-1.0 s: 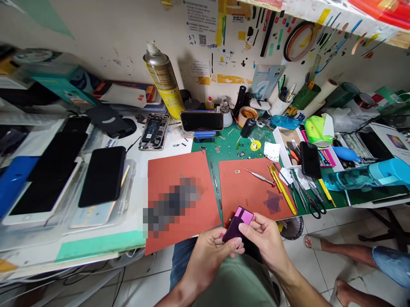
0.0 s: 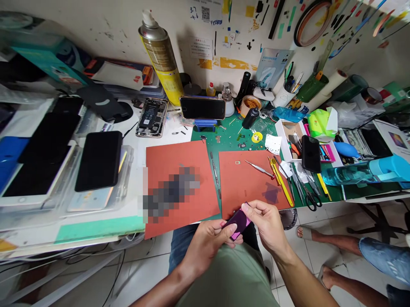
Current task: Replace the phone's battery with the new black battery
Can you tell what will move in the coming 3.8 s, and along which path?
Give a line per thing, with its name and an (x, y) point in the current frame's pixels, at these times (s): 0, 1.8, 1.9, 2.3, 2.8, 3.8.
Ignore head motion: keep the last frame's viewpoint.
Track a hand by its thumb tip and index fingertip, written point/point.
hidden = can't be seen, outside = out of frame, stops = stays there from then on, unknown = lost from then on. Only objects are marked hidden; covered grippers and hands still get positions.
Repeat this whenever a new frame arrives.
new black phone battery: (238, 223) (244, 215) (243, 213) (237, 207) (235, 206) (238, 212)
pink adhesive backing film: (238, 225) (232, 225) (232, 221) (233, 205) (234, 203) hidden
left hand: (240, 224)/(239, 241) (225, 224)/(234, 231) (223, 220)/(232, 227) (229, 211)/(233, 212) (233, 211)/(232, 212) (206, 198)/(222, 205)

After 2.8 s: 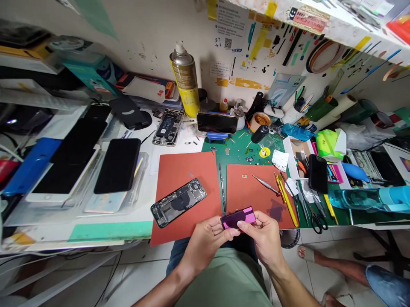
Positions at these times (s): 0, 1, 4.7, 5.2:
new black phone battery: (238, 219) (240, 227) (247, 197) (247, 197)
left hand: (240, 228)/(237, 228) (216, 212)/(228, 219) unknown
right hand: (238, 223)/(240, 221) (250, 236)/(240, 232) (310, 165)/(318, 162) (304, 167)/(326, 162)

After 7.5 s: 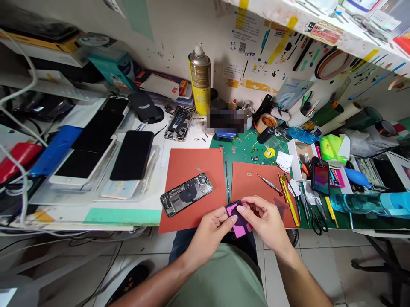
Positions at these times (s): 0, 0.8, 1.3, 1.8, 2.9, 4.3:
new black phone battery: (238, 219) (236, 224) (236, 220) (234, 223) (230, 215) (217, 211)
pink adhesive backing film: (239, 223) (236, 228) (235, 224) (234, 225) (231, 227) (302, 234)
left hand: (243, 215)/(244, 215) (236, 209)/(236, 222) (230, 216)/(238, 206) (228, 220)/(237, 207) (223, 214)/(228, 198) (220, 209)/(214, 190)
right hand: (238, 207)/(237, 205) (237, 214)/(238, 211) (241, 205)/(240, 207) (240, 206)/(240, 205) (235, 250)/(223, 244) (315, 230)/(308, 229)

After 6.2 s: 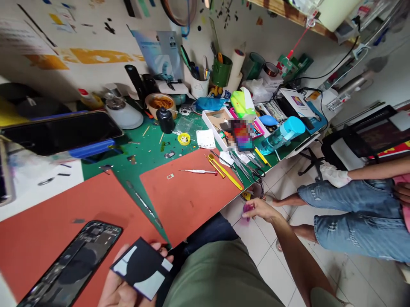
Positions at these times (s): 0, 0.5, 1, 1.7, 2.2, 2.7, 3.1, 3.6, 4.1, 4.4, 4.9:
new black phone battery: hidden (146, 285) (134, 302) (143, 286) (127, 285) (56, 306) (56, 294) (56, 290) (54, 290) (61, 286) (59, 287)

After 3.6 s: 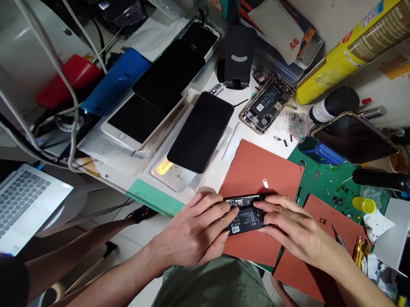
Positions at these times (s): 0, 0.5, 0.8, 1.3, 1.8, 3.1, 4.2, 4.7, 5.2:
right hand: (266, 228)/(260, 225) (267, 225)/(259, 223) (267, 225)/(262, 225) (266, 224)/(262, 225) (266, 225)/(263, 224) (268, 226)/(265, 232) stops

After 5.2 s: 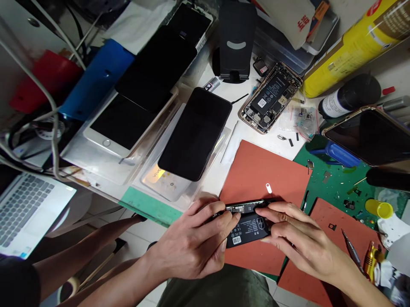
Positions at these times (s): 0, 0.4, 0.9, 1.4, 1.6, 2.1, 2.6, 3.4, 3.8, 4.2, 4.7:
new black phone battery: (248, 229) (248, 229) (248, 230) (248, 230) (245, 231) (242, 229) (242, 228) (242, 227) (242, 227) (242, 225) (242, 223)
left hand: (221, 239)/(240, 220) (222, 239)/(239, 223) (222, 239)/(240, 224) (219, 241)/(240, 223) (216, 256)/(229, 237) (223, 245)/(223, 235) (222, 243)/(227, 238) (222, 240)/(227, 236) (221, 240)/(226, 235) (220, 238)/(233, 236) (215, 238)/(235, 237)
right hand: (272, 236)/(271, 239) (273, 235)/(270, 239) (273, 234)/(270, 238) (271, 236)/(271, 242) (271, 239)/(269, 242) (268, 236)/(259, 232) (269, 234)/(259, 230) (267, 234)/(257, 228) (276, 232)/(261, 227) (269, 238)/(268, 234) (274, 256)/(266, 240)

